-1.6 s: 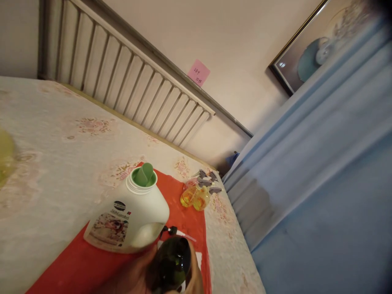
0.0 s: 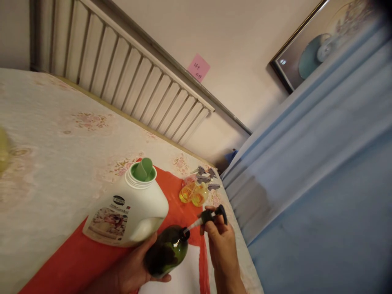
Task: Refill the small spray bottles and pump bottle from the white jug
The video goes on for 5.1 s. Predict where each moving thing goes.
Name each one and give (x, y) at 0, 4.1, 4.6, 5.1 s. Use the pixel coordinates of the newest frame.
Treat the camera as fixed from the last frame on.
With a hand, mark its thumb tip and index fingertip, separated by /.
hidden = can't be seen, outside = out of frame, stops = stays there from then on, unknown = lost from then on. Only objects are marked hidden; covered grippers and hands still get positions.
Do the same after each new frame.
dark green bottle: (167, 252) (149, 159) stops
black pump head with tube: (211, 215) (155, 150) stops
yellow ribbed spray bottle: (186, 193) hidden (187, 192) (188, 217)
gray and pale yellow spray head with tube: (203, 180) (203, 180) (201, 175) (213, 194)

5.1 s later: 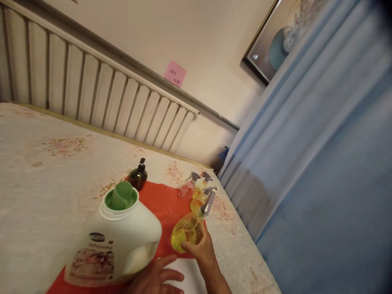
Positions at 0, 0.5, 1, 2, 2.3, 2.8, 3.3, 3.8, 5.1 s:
yellow ribbed spray bottle: (186, 232) (171, 279) (168, 280) (166, 285) (168, 283) stops
gray and pale yellow spray head with tube: (207, 203) (199, 241) (200, 246) (191, 251) (198, 243) (235, 238) (238, 232) (237, 236) (167, 242)
right hand: (182, 242)/(190, 218) outside/(174, 264) (182, 259)/(188, 246) (180, 276)/(186, 244) (190, 266)/(192, 240) (223, 249)/(226, 224) (230, 249)/(236, 223) (229, 252)/(236, 226) (189, 252)/(186, 240)

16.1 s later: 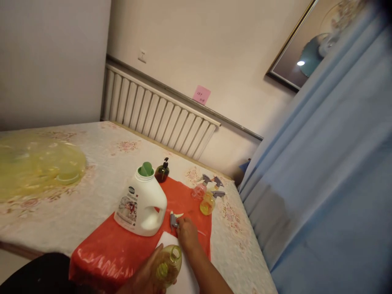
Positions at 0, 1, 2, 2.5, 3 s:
yellow ribbed spray bottle: (167, 265) (171, 260) stops
gray and pale yellow spray head with tube: (175, 220) (226, 201) (195, 232) stops
right hand: (180, 228)/(177, 226) (225, 218)/(224, 207) (190, 249)/(189, 238) (192, 248)/(191, 245) (188, 249)/(189, 242)

